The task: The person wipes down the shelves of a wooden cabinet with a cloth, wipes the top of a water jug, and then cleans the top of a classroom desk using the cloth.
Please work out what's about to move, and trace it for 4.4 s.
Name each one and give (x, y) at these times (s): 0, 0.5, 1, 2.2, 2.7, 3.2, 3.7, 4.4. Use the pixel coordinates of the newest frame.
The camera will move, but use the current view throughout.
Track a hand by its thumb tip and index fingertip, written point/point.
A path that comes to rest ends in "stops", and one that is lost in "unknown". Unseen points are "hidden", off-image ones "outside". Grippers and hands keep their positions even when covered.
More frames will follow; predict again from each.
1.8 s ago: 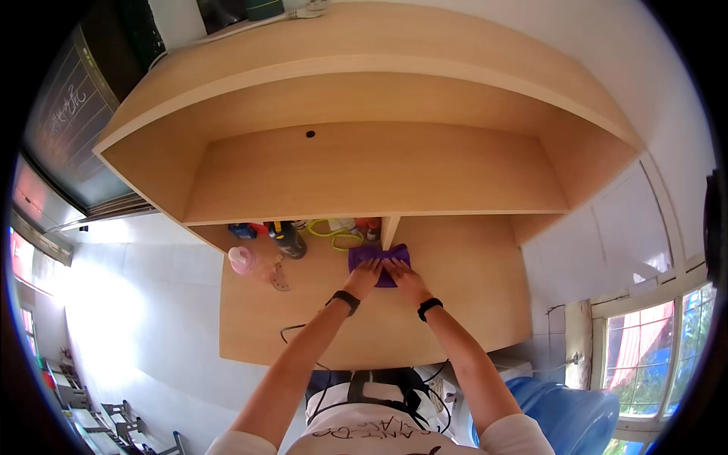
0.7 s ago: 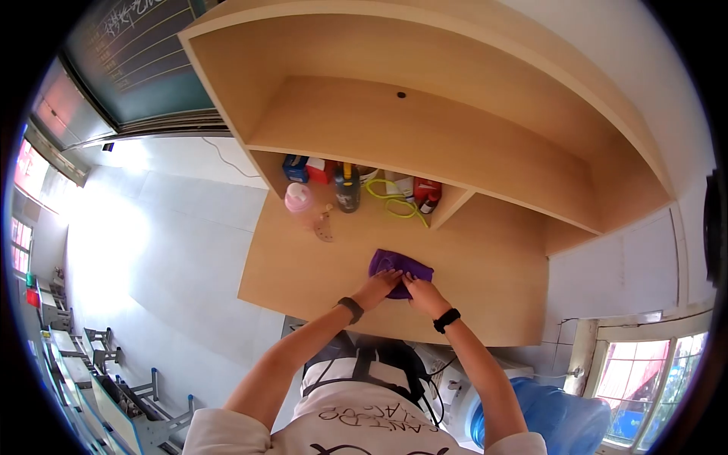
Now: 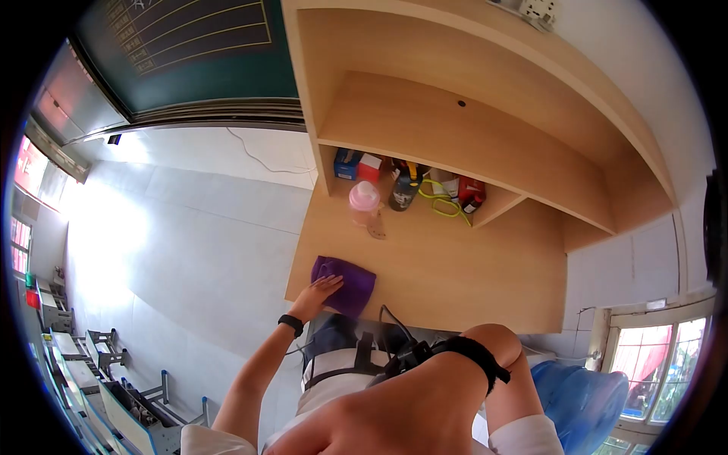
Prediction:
purple cloth: (344, 284) (325, 285) (293, 261) (571, 63) (658, 160) (669, 182) (665, 176) (571, 68)
left hand: (325, 303)/(343, 282) (311, 301)/(325, 282) (297, 250)/(303, 235) (564, 102)/(591, 72) (654, 179)/(665, 166) (670, 198)/(677, 185) (664, 195)/(667, 183) (567, 94)/(584, 71)

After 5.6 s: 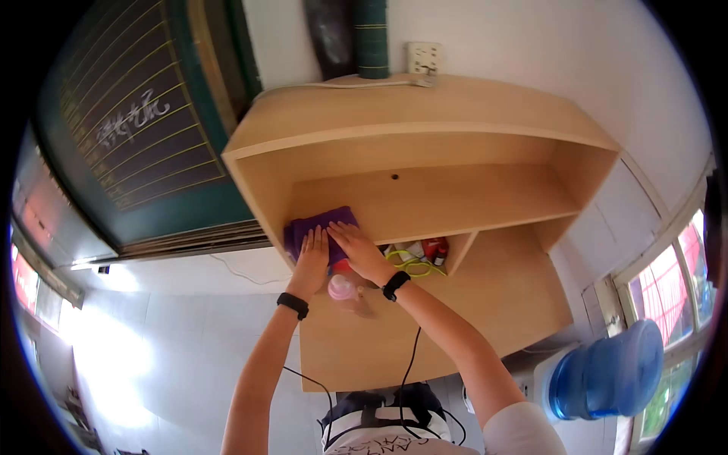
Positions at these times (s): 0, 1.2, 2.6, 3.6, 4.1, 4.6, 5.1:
purple cloth: (322, 232) (548, 203) (475, 233) (451, 282) (447, 305) (392, 351) (320, 364)
left hand: (323, 261)/(322, 231) (543, 216)/(548, 201) (468, 257)/(476, 232) (446, 299)/(451, 282) (443, 328)/(448, 305) (396, 378)/(394, 353) (324, 387)/(317, 363)
right hand: (349, 249)/(332, 229) (562, 223)/(560, 201) (489, 252)/(485, 228) (468, 290)/(455, 278) (461, 313)/(452, 303) (417, 362)/(398, 349) (343, 374)/(322, 361)

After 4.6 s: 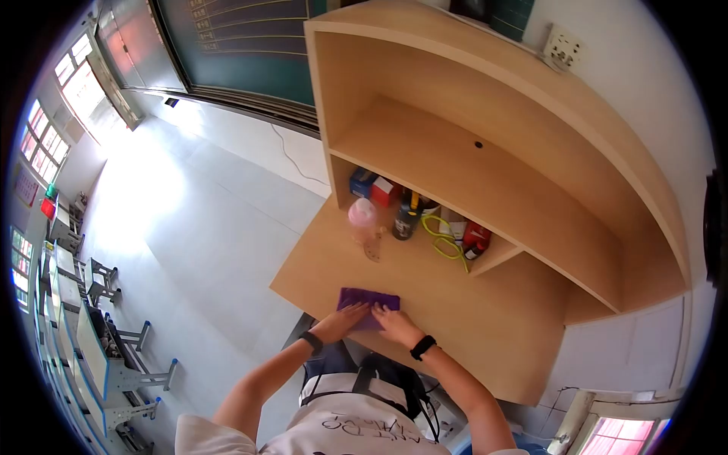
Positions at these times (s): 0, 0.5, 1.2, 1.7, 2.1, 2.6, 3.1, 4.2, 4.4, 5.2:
purple cloth: (369, 305) (299, 273) (308, 216) (314, 206) (293, 240) (270, 272) (280, 283) (318, 229) (324, 219) (324, 221)
left hand: (353, 331)/(368, 308) (287, 294)/(296, 270) (296, 236)/(305, 216) (303, 228)/(312, 208) (280, 265)/(290, 245) (258, 297)/(268, 275) (270, 309)/(283, 286) (305, 246)/(319, 230) (312, 236)/(326, 220) (235, 231)/(252, 227)
right hand: (383, 332)/(375, 307) (313, 295)/(303, 271) (313, 233)/(308, 209) (318, 219)/(313, 198) (293, 255)/(286, 234) (279, 291)/(266, 272) (296, 310)/(285, 288) (325, 252)/(320, 229) (328, 242)/(327, 219) (329, 240)/(328, 220)

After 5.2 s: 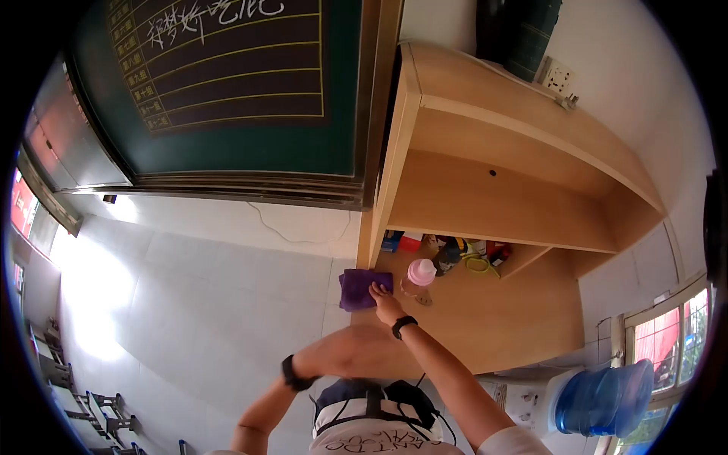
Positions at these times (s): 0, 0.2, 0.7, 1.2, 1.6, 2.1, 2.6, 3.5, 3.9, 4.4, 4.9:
purple cloth: (365, 289) (366, 305) (370, 338) (383, 359) (442, 358) (467, 361) (401, 372) (369, 367) (370, 341) (365, 291) (364, 275)
left hand: (381, 364)/(396, 350) outside outside (372, 387)/(374, 367) (433, 375)/(438, 358) (462, 378)/(464, 363) (395, 391)/(397, 375) (361, 383)/(364, 367) (364, 358)/(366, 340) (357, 309)/(359, 291) (356, 290)/(357, 279)
right hand: (380, 305)/(369, 286) (384, 320)/(372, 302) (394, 350)/(379, 335) (404, 369)/(388, 354) (461, 376)/(452, 359) (483, 380)/(478, 364) (424, 388)/(408, 374) (388, 386)/(373, 368) (386, 361)/(375, 341) (378, 310)/(368, 290) (373, 291)/(367, 277)

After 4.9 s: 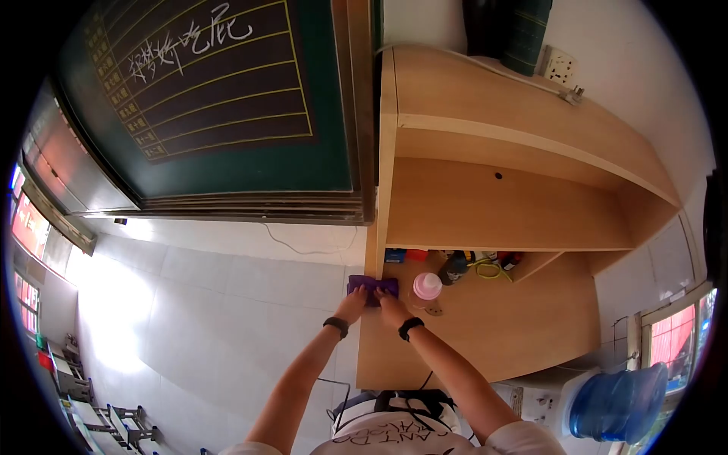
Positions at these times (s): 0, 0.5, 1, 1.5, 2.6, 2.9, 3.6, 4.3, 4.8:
purple cloth: (372, 289) (367, 268) (385, 208) (384, 167) (381, 287) (418, 264) (422, 235) (422, 232) (468, 235)
left hand: (364, 304)/(365, 293) (361, 265)/(358, 263) (354, 212)/(359, 181) (359, 221)/(375, 179) (369, 310)/(375, 287) (399, 283)/(412, 257) (415, 269)/(427, 235) (415, 267)/(429, 235) (466, 265)/(481, 233)
right hand: (381, 305)/(375, 291) (382, 272)/(386, 270) (413, 225)/(412, 203) (422, 219)/(394, 183) (404, 302)/(388, 280) (441, 285)/(432, 252) (445, 267)/(437, 233) (434, 256)/(435, 227) (486, 258)/(487, 232)

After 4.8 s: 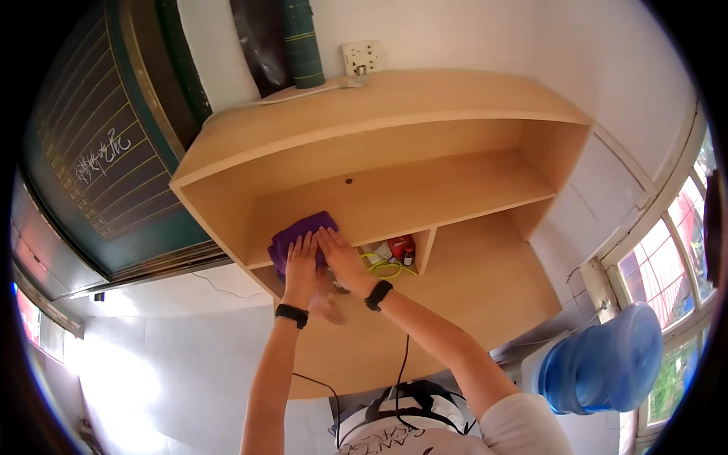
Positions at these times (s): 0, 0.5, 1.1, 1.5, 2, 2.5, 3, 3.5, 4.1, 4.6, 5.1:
purple cloth: (304, 241) (421, 219) (421, 260) (413, 300) (421, 354) (487, 422) (632, 416) (685, 338) (647, 389) (682, 331) (658, 387)
left hand: (314, 267)/(314, 236) (424, 244)/(433, 214) (419, 279)/(428, 257) (414, 323)/(422, 299) (416, 380)/(432, 355) (478, 418)/(497, 415) unknown
right hand: (331, 257)/(321, 234) (447, 241)/(442, 214) (442, 271)/(433, 253) (437, 309)/(423, 296) (437, 369)/(432, 358) (491, 436)/(492, 427) (631, 443)/(639, 426) (675, 360)/(680, 347) (640, 418)/(647, 401) (684, 341)/(686, 332) (644, 416)/(656, 396)

